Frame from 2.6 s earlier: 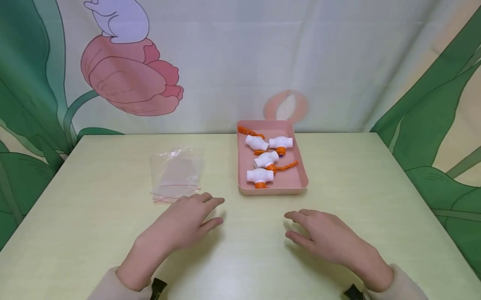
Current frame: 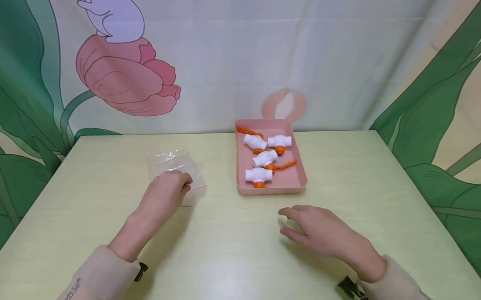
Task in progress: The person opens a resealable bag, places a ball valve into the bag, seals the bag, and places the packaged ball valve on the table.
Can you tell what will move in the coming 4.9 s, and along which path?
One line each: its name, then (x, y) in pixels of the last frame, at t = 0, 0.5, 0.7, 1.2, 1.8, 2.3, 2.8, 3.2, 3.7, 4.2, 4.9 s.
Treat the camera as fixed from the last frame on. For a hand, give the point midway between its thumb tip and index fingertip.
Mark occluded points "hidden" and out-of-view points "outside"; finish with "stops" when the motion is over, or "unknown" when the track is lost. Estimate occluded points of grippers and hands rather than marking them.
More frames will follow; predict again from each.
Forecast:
clear resealable plastic bag: (181, 171) (188, 174) (190, 175) (199, 177) (220, 179) (228, 182) (233, 187) (235, 191) (241, 194) (245, 194) (246, 194)
left hand: (189, 184) (193, 177) (196, 177) (206, 176) (225, 182) (240, 188) (246, 190) (251, 189) stops
right hand: (271, 215) (268, 214) (265, 212) (255, 208) (243, 191) (244, 184) (248, 184) (251, 184) (256, 183) (258, 181) (260, 181)

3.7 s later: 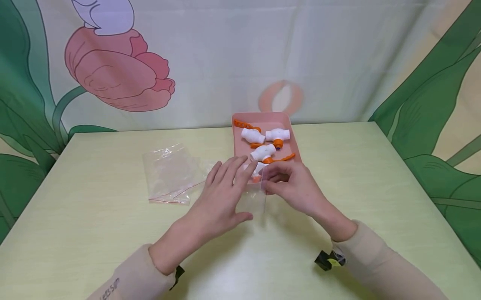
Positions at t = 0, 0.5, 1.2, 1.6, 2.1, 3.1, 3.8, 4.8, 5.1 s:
clear resealable plastic bag: (239, 189) (243, 189) (244, 189) (244, 188) (243, 187) (242, 184) (243, 181) (248, 178) (250, 178)
left hand: (247, 185) (246, 185) (249, 184) (248, 182) (247, 181) (248, 180) (237, 176) (231, 176) (233, 176)
right hand: (254, 178) (256, 176) (258, 176) (259, 176) (258, 180) (251, 174) (257, 173) (258, 171) (261, 168)

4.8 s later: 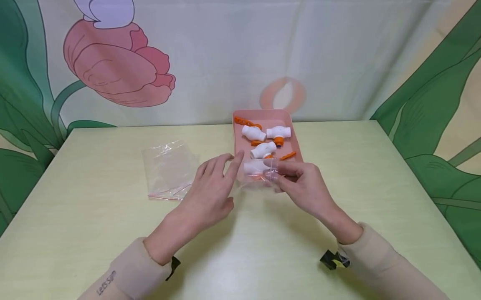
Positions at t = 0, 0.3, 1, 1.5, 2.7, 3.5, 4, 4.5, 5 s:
clear resealable plastic bag: (248, 176) (250, 175) (251, 176) (246, 179) (244, 183) (242, 187) stops
left hand: (231, 173) (233, 174) (230, 174) (247, 179) (241, 180) (235, 180) stops
right hand: (258, 168) (261, 166) (263, 167) (256, 170) (262, 166) (254, 162) (248, 164) (240, 167) (238, 167)

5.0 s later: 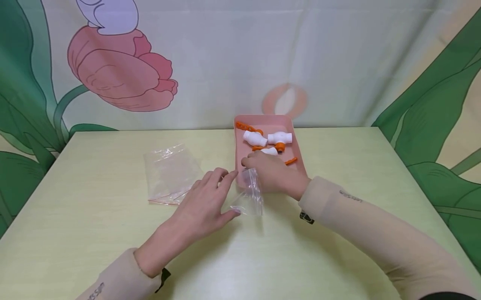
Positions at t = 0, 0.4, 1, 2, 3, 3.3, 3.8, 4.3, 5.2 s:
white ball valve with orange handle: (259, 171) (261, 167) (263, 162) (274, 161) (284, 161) (284, 159) (284, 151) (286, 149) (278, 159)
right hand: (239, 173) (239, 173) (248, 166) (262, 157) (272, 154) (274, 151) (278, 146) (281, 144) (276, 151)

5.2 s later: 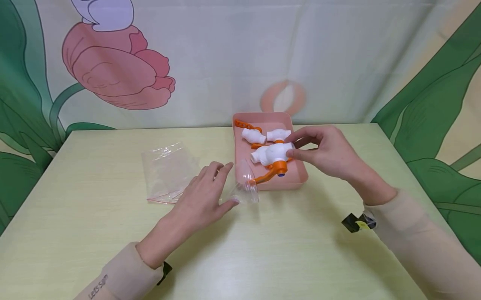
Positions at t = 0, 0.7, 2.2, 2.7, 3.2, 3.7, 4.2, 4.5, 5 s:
white ball valve with orange handle: (277, 156) (268, 162) (264, 166) (263, 166) (262, 169) (257, 172) (254, 176) (252, 178) (249, 184)
left hand: (230, 180) (233, 178) (239, 179) (239, 178) (243, 178) (246, 179) (249, 179) (249, 181) (244, 185)
right hand: (275, 149) (269, 156) (267, 161) (265, 161) (264, 163) (259, 166) (255, 169) (253, 171) (251, 177)

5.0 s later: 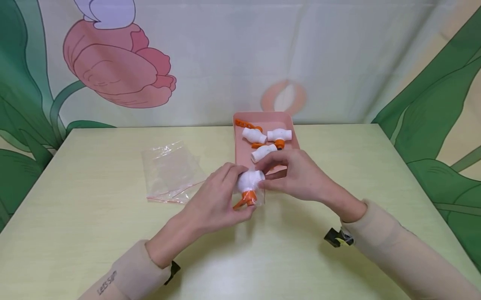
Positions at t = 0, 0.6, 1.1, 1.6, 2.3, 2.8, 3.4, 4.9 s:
clear resealable plastic bag: (243, 188) (245, 188) (245, 187) (245, 187) (244, 188) (245, 194) (254, 196) (251, 189)
white ball valve with orange handle: (249, 183) (248, 183) (247, 184) (247, 182) (246, 179) (247, 183) (261, 185) (252, 185)
left hand: (244, 184) (249, 183) (250, 180) (250, 176) (249, 172) (250, 170) (242, 163) (242, 163)
right hand: (251, 176) (251, 175) (253, 175) (249, 174) (247, 176) (248, 175) (255, 171) (262, 166)

